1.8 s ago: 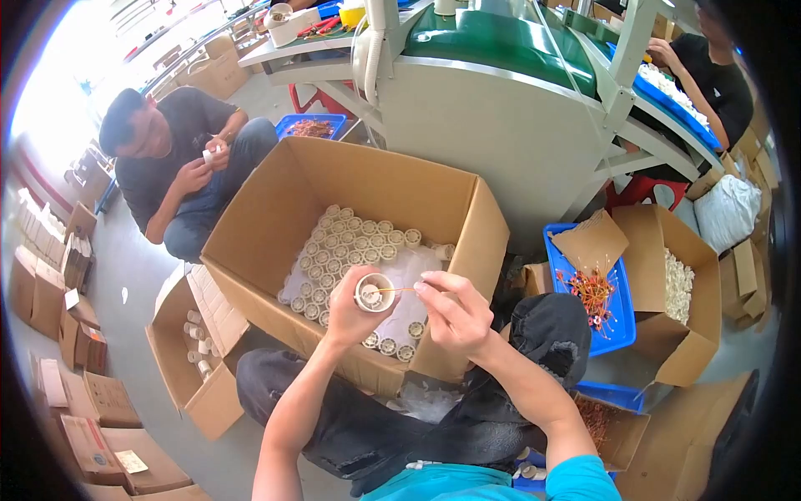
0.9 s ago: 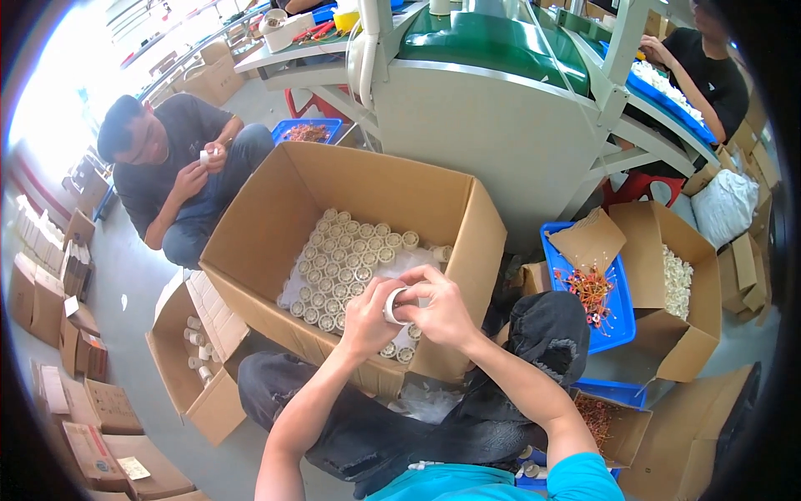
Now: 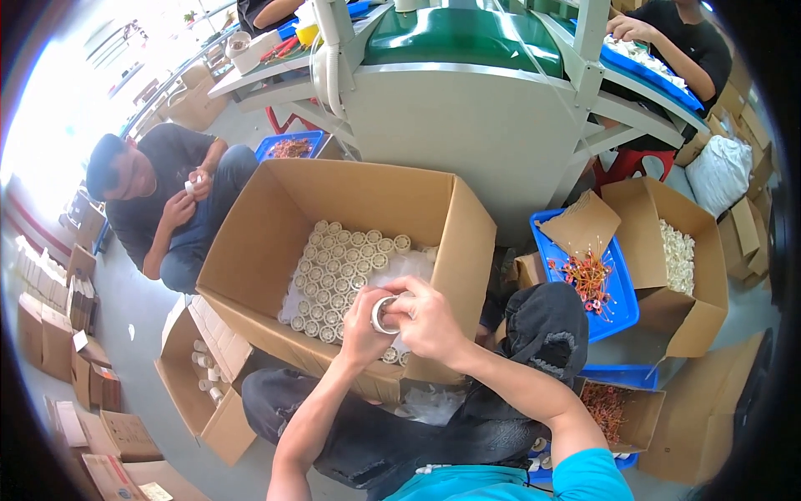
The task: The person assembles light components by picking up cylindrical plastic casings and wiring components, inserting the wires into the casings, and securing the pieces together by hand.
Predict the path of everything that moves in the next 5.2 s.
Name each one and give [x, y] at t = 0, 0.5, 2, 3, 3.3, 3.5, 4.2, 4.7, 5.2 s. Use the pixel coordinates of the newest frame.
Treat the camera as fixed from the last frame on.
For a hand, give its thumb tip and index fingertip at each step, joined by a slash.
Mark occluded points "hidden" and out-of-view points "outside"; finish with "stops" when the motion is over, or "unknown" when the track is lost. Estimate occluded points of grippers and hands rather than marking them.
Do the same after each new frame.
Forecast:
white cylindrical plastic casing: [386, 314] [381, 315] hidden [390, 15] stops
white cylindrical plastic casing: hidden hidden hidden [382, 278] [375, 290] [400, 285] [395, 297] [375, 311] [389, 305]
orange wire component: hidden hidden hidden hidden hidden hidden hidden [403, 281] [409, 262]
left hand: [401, 314]/[390, 295] [396, 313]/[384, 296] [419, 235]/[423, 221] [404, 301]/[385, 267] [398, 304]/[391, 287] [421, 297]/[408, 276] [415, 320]/[417, 273] [396, 332]/[399, 313] [410, 321]/[395, 293]
right hand: [387, 318]/[381, 310] [383, 319]/[376, 311] [455, 269]/[454, 240] [623, 253]/[626, 241] [607, 290]/[614, 285] [618, 291]/[621, 291] [530, 237]/[525, 223] [413, 279]/[404, 267] [428, 257]/[419, 243]

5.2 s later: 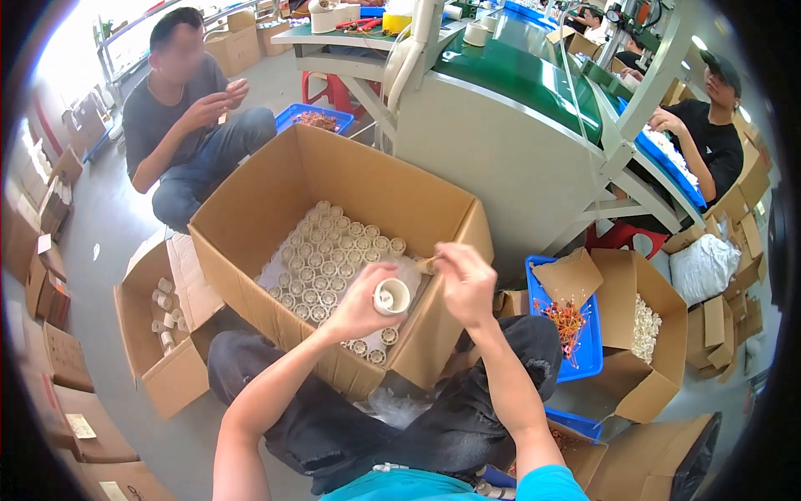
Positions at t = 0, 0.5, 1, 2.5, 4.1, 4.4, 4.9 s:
white cylindrical plastic casing: [390, 297] [375, 284] [377, 285] [405, 299] [403, 301] [392, 305] [406, 203]
orange wire component: [425, 262] [410, 282] [401, 288] hidden hidden hidden hidden
left hand: [405, 318]/[399, 287] [390, 291]/[376, 265] [388, 290]/[377, 266] [410, 305]/[402, 276] [413, 308]/[406, 285] [407, 317]/[402, 292] [421, 216]/[419, 173]
right hand: [443, 262]/[441, 246] [434, 282]/[434, 267] [414, 290]/[417, 275] [404, 303]/[399, 291] [403, 302]/[397, 291] [400, 305]/[390, 299] [438, 267]/[449, 241]

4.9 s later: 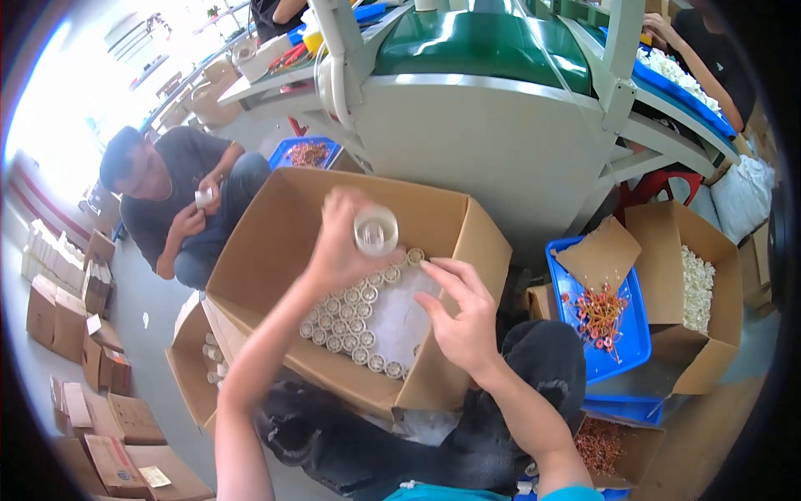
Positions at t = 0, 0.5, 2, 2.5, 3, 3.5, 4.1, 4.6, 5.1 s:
white cylindrical plastic casing: [376, 232] [407, 24] hidden [412, 9] stops
white cylindrical plastic casing: hidden hidden [391, 302] [385, 335] [395, 333] [368, 321] [331, 301] [362, 317] [369, 321]
orange wire component: hidden hidden hidden hidden [637, 280] [379, 301] [398, 279] [369, 325] [373, 332]
left hand: [392, 245]/[372, 202] [418, 31]/[401, 16] [385, 309]/[388, 284] [395, 350]/[402, 326] [416, 350]/[413, 328] [391, 335]/[376, 305] [363, 310]/[340, 284] [378, 319]/[360, 299] [382, 325]/[366, 305]
right hand: [413, 301]/[420, 270] [401, 321]/[400, 283] [607, 310]/[612, 297] [602, 338]/[605, 333] [640, 292]/[640, 278] [397, 306]/[388, 297] [432, 286]/[427, 271] [398, 330]/[388, 324] [388, 337]/[377, 329]

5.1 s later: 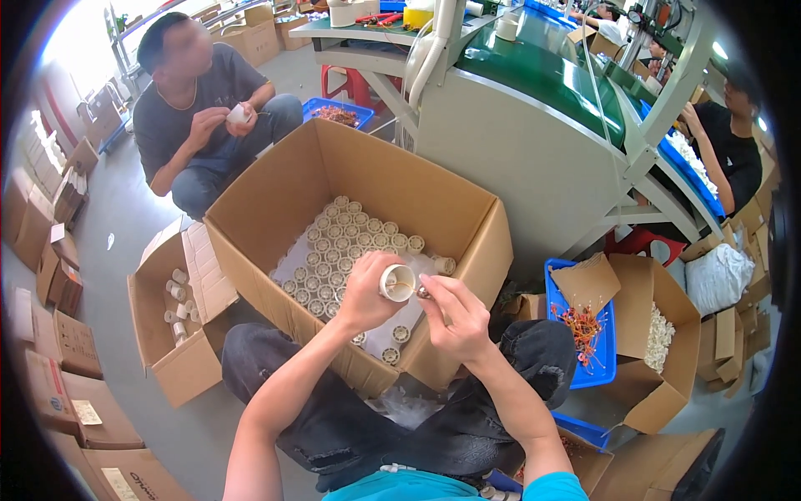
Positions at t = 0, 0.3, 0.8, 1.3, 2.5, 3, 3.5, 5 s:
white cylindrical plastic casing: [397, 283] [409, 296] [411, 302] [413, 302] [502, 45] hidden hidden [508, 33]
left hand: [407, 290]/[401, 266] [419, 304]/[416, 279] [423, 315]/[420, 287] [429, 316]/[425, 285] [514, 63]/[504, 28] [495, 109]/[494, 79] [348, 353]/[358, 339] [412, 297]/[413, 287]
right hand: [425, 297]/[423, 286] [420, 299]/[417, 285] [417, 307]/[411, 296] [419, 306]/[414, 293] [435, 289]/[440, 262] [483, 275]/[490, 247] [468, 273]/[471, 250] [576, 301]/[576, 294]

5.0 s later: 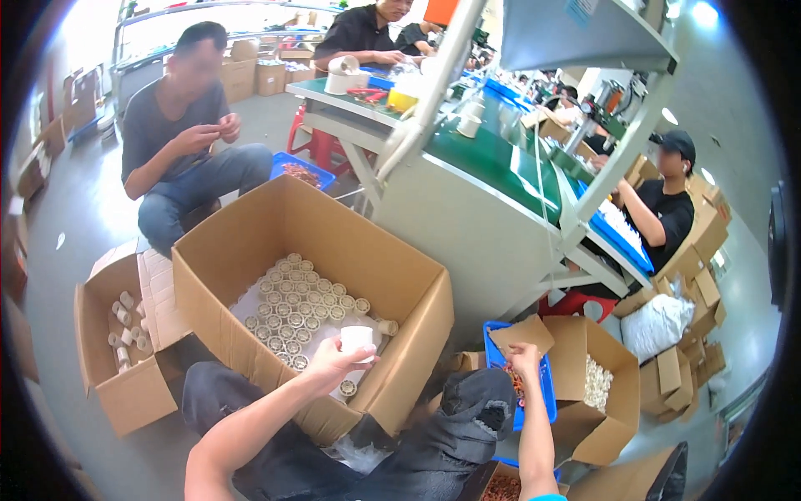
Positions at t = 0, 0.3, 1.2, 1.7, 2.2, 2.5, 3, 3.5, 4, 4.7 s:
white cylindrical plastic casing: [357, 342] [364, 338] [371, 349] [370, 353] [369, 350] [367, 348] [371, 355] [394, 361] [361, 349] [356, 328]
orange wire component: hidden [551, 350] [560, 354] [566, 356] hidden hidden hidden hidden [380, 328] [384, 330]
left hand: [376, 347]/[375, 339] [386, 348]/[381, 334] [393, 369]/[393, 354] [385, 373]/[386, 354] [385, 369]/[383, 351] [383, 367]/[382, 349] [388, 375]/[388, 357] [400, 385]/[402, 356] [366, 368]/[360, 344] [372, 342]/[364, 311]
right hand: [518, 357]/[518, 351] [566, 341]/[569, 334] [562, 365]/[560, 356] [578, 358]/[581, 351] [553, 370]/[556, 359] [534, 361]/[535, 347] [522, 353]/[524, 355] [426, 348]/[427, 344] [392, 331]/[389, 318] [403, 336]/[409, 326]

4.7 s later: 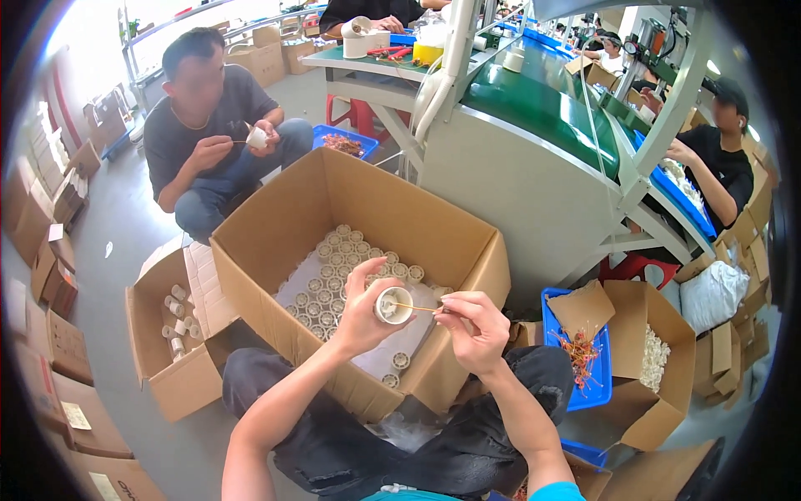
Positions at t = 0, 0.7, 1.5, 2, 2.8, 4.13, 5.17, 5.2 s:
white cylindrical plastic casing: [393, 306] [409, 316] [410, 320] [411, 317] [413, 309] hidden hidden hidden
left hand: [411, 319]/[401, 287] [420, 325]/[419, 297] [414, 326]/[419, 296] [419, 325]/[418, 296] [423, 321]/[420, 288] [448, 55]/[428, 37] [398, 269]/[401, 258] [379, 308]/[387, 295]
right hand: [442, 314]/[447, 304] [413, 318]/[412, 308] [411, 320]/[407, 311] [411, 319]/[408, 309] [417, 312]/[413, 300] [470, 275]/[474, 255] [539, 399]/[558, 379] [530, 398]/[548, 379]

